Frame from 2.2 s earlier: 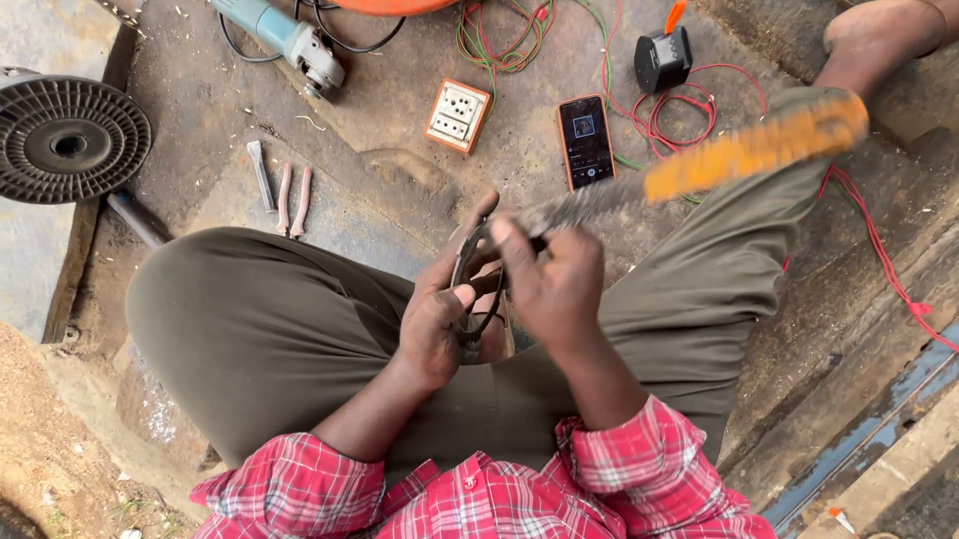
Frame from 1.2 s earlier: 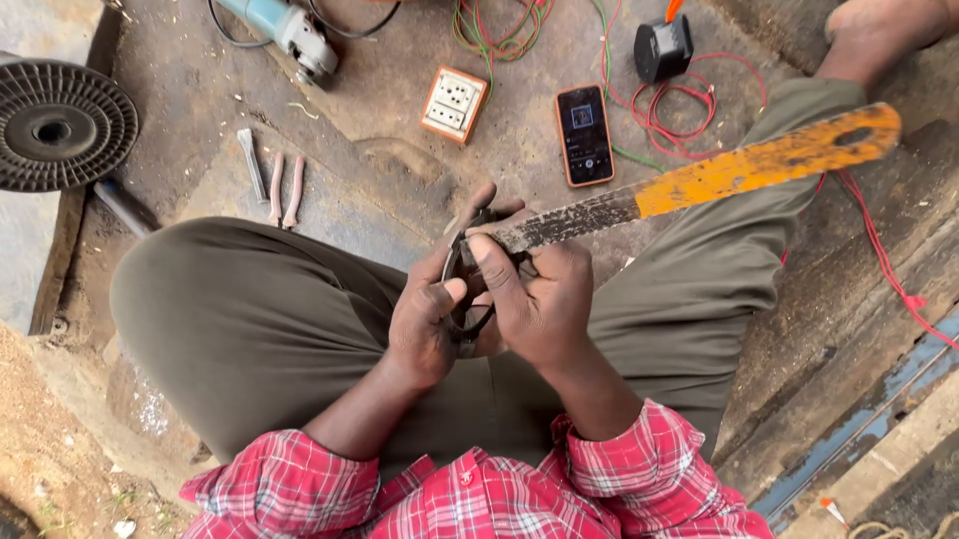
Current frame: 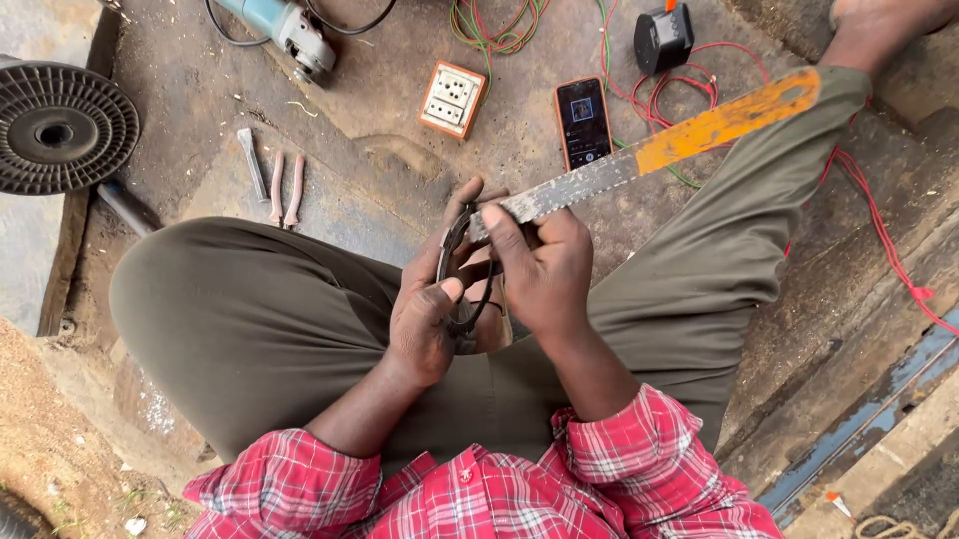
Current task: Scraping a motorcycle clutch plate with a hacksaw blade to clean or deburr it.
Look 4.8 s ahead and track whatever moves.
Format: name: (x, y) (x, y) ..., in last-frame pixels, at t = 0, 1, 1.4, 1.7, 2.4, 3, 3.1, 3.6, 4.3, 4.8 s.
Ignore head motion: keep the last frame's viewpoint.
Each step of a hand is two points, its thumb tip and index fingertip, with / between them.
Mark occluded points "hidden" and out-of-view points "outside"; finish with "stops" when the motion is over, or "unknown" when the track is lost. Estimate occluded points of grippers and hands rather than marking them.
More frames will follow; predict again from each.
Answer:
right hand: (489, 211)/(493, 230) (504, 218)/(503, 231) (498, 217)/(497, 221) (496, 219)/(495, 227) (497, 215)/(497, 235) (495, 215)/(509, 244) (493, 215)/(495, 221) (495, 215)/(513, 242) (488, 215)/(493, 229) (490, 211)/(499, 232)

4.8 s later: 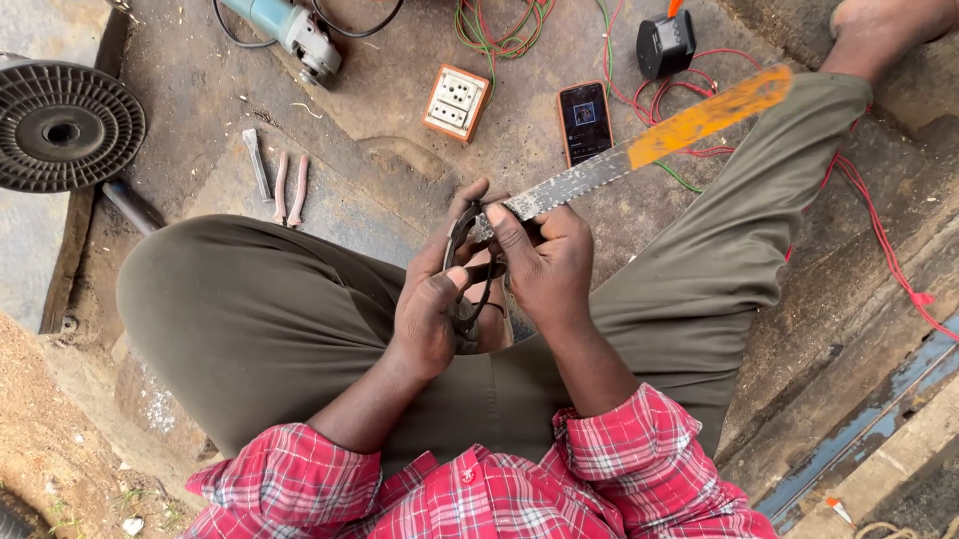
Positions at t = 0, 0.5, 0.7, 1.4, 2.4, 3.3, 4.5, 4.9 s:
orange and grey hacksaw blade: (635, 153) (639, 164) (650, 169) (651, 174) (664, 167) (647, 174) (637, 140) (645, 140)
left hand: (459, 279)/(479, 185) (459, 284)/(480, 185) (461, 282)/(486, 184) (453, 273)/(484, 184) (443, 268)/(489, 188) (483, 293)/(486, 192) (496, 285)/(497, 199) (486, 293)/(489, 194)
right hand: (495, 211)/(503, 232) (492, 215)/(497, 225) (493, 222)/(495, 229) (491, 228)/(482, 223) (505, 208)/(507, 206) (483, 221)/(484, 215) (486, 229)/(484, 227) (500, 215)/(504, 221)

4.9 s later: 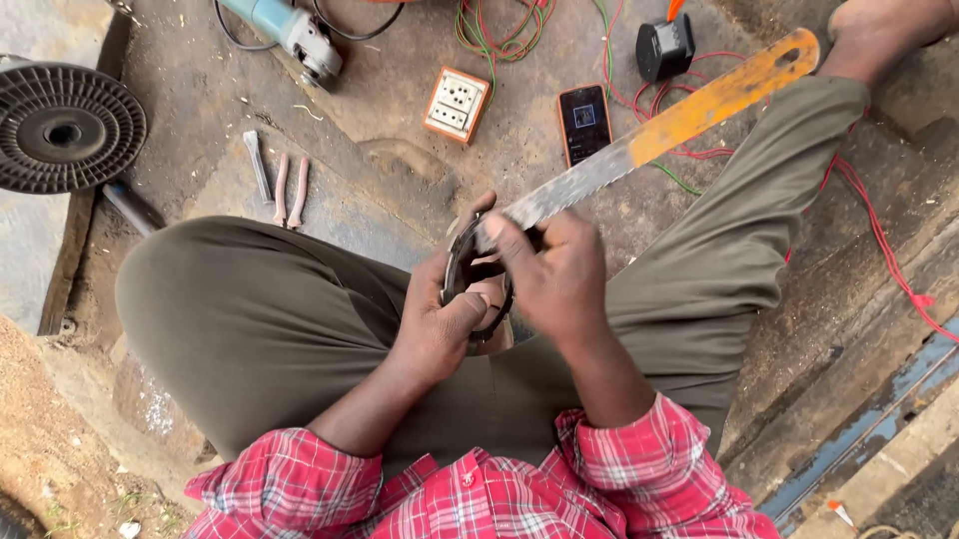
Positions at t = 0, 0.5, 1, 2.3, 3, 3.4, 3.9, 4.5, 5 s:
orange and grey hacksaw blade: (640, 145) (710, 156) (679, 151) (623, 169) (613, 159) (554, 162) (591, 176) (573, 153) (638, 154)
left hand: (482, 298)/(485, 199) (400, 213)/(503, 192) (426, 213)/(512, 193) (438, 218)/(503, 203) (444, 216)/(509, 204) (441, 220)/(505, 210) (442, 214)/(509, 210) (444, 220)/(505, 215) (449, 220)/(509, 209)
right hand: (496, 221)/(500, 226) (553, 195)/(546, 200) (514, 214)/(516, 214) (469, 248)/(467, 239) (466, 257)/(473, 249) (451, 289)/(456, 274) (456, 274)/(463, 265) (460, 276)/(469, 268) (488, 233)/(487, 234)

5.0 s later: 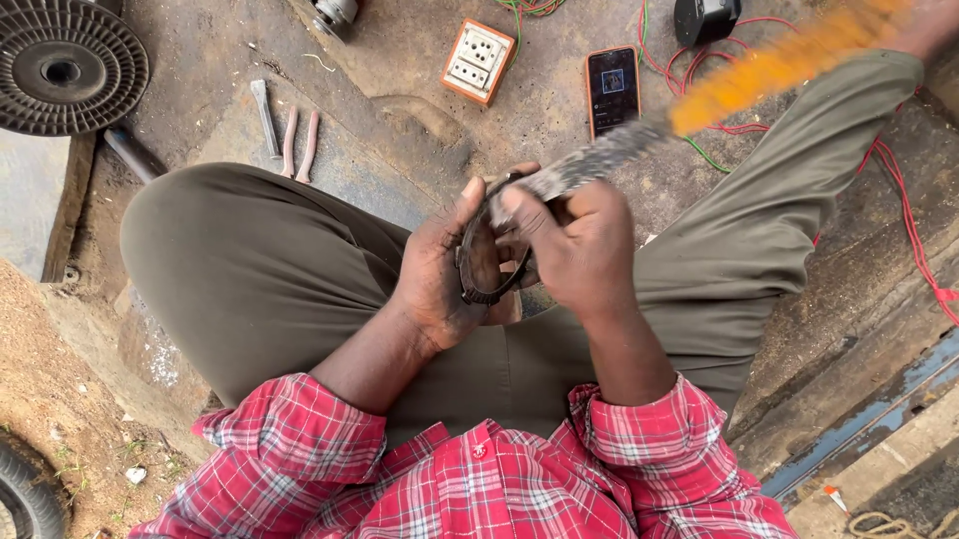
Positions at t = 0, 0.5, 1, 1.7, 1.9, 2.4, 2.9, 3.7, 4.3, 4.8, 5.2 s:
orange and grey hacksaw blade: (682, 115) (681, 108) (733, 110) (706, 117) (702, 122) (701, 136) (784, 110) (814, 107) hidden hidden outside
dark ring-shaped clutch plate: (498, 240) (494, 237) (498, 239) (498, 239) (498, 237) (497, 242) (498, 240) outside (634, 125) (660, 155) (677, 160)
left hand: (469, 178)/(532, 171) (472, 192)/(526, 164) (478, 211)/(526, 156) (475, 203)/(529, 162) (473, 200)/(526, 160) (472, 201)/(529, 163) (464, 192)/(524, 156) outside outside outside/(787, 96) (694, 8)/(802, 72)
right hand: (510, 195)/(508, 197) (514, 197)/(518, 214) (542, 174)/(546, 195) (519, 192)/(518, 197) (517, 190)/(517, 201) (510, 201)/(510, 206) (586, 171)/(580, 176) (645, 123)/(639, 113) outside outside (846, 3)/outside

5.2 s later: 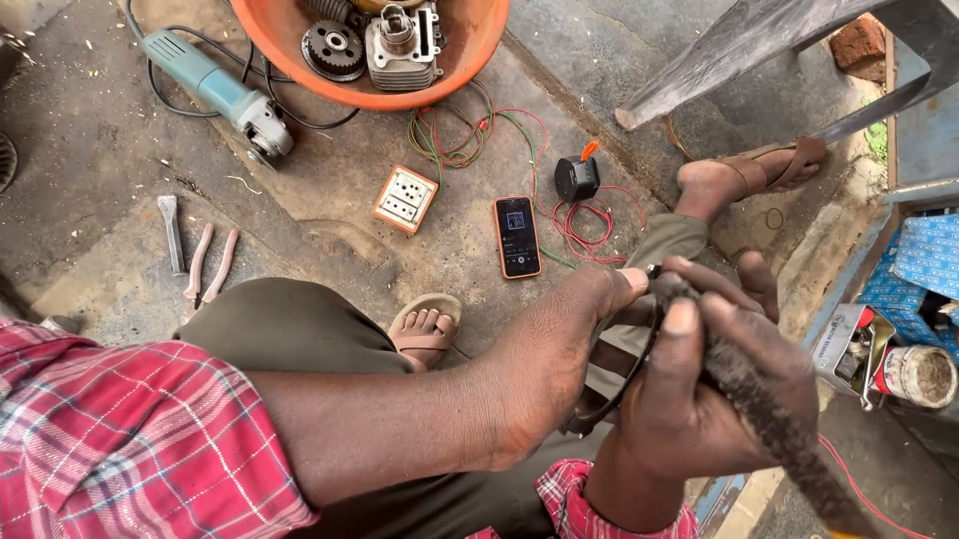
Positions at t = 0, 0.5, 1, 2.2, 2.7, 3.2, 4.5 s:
orange and grey hacksaw blade: (842, 517) (835, 518) (837, 505) (837, 478) (827, 489) (827, 484) (958, 408)
left hand: (622, 278)/(671, 310) (624, 269)/(669, 307) (614, 273)/(657, 306) (609, 273)/(653, 291) (608, 276)/(652, 295) (615, 280)/(662, 289) (654, 251)/(662, 320)
right hand: (700, 304)/(738, 310) (693, 302)/(733, 307) (693, 293)/(718, 303) (681, 300)/(717, 304) (683, 299)/(711, 305) (676, 301)/(708, 305) (648, 340)/(671, 327)

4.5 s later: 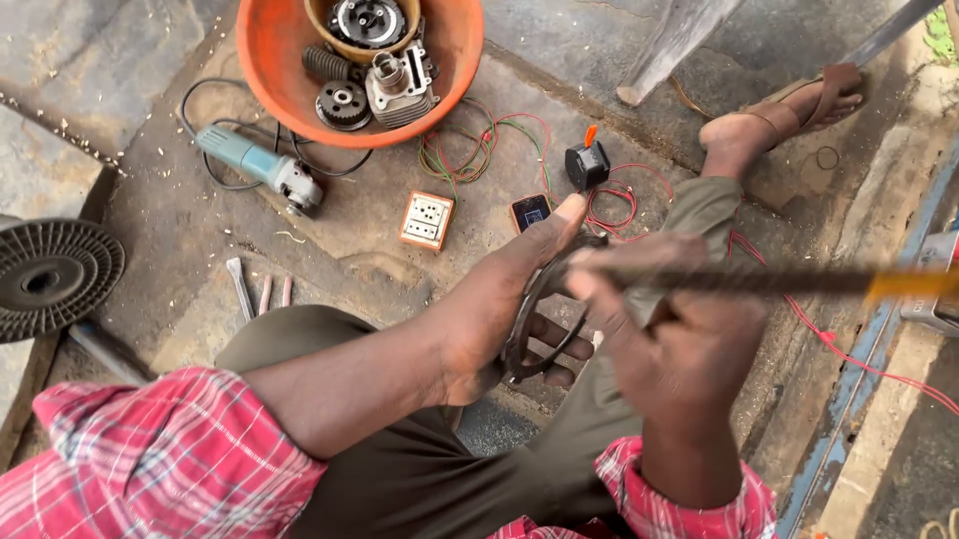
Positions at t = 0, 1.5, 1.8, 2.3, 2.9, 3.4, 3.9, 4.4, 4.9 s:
orange and grey hacksaw blade: (869, 283) (683, 311) (753, 283) (767, 251) (785, 209) (777, 195) (756, 143) (753, 215) (733, 138)
dark ring-shaped clutch plate: (554, 307) (533, 313) (539, 325) (540, 318) (551, 306) (546, 309) (540, 285) (528, 314) (511, 290)
left hand: (563, 202)/(614, 271) (556, 205)/(585, 292) (561, 213)/(594, 308) (549, 210)/(598, 287) (550, 205)/(594, 286) (546, 205)/(606, 292) (520, 178)/(574, 237) (530, 202)/(593, 306) (501, 188)/(574, 257)
right hand: (572, 285)/(589, 268) (523, 334)/(536, 305) (524, 329)/(541, 304) (503, 340)/(522, 311) (519, 291)/(532, 278) (519, 306)/(531, 281) (511, 299)/(525, 295) (504, 322)/(505, 297) (503, 255)/(512, 249)

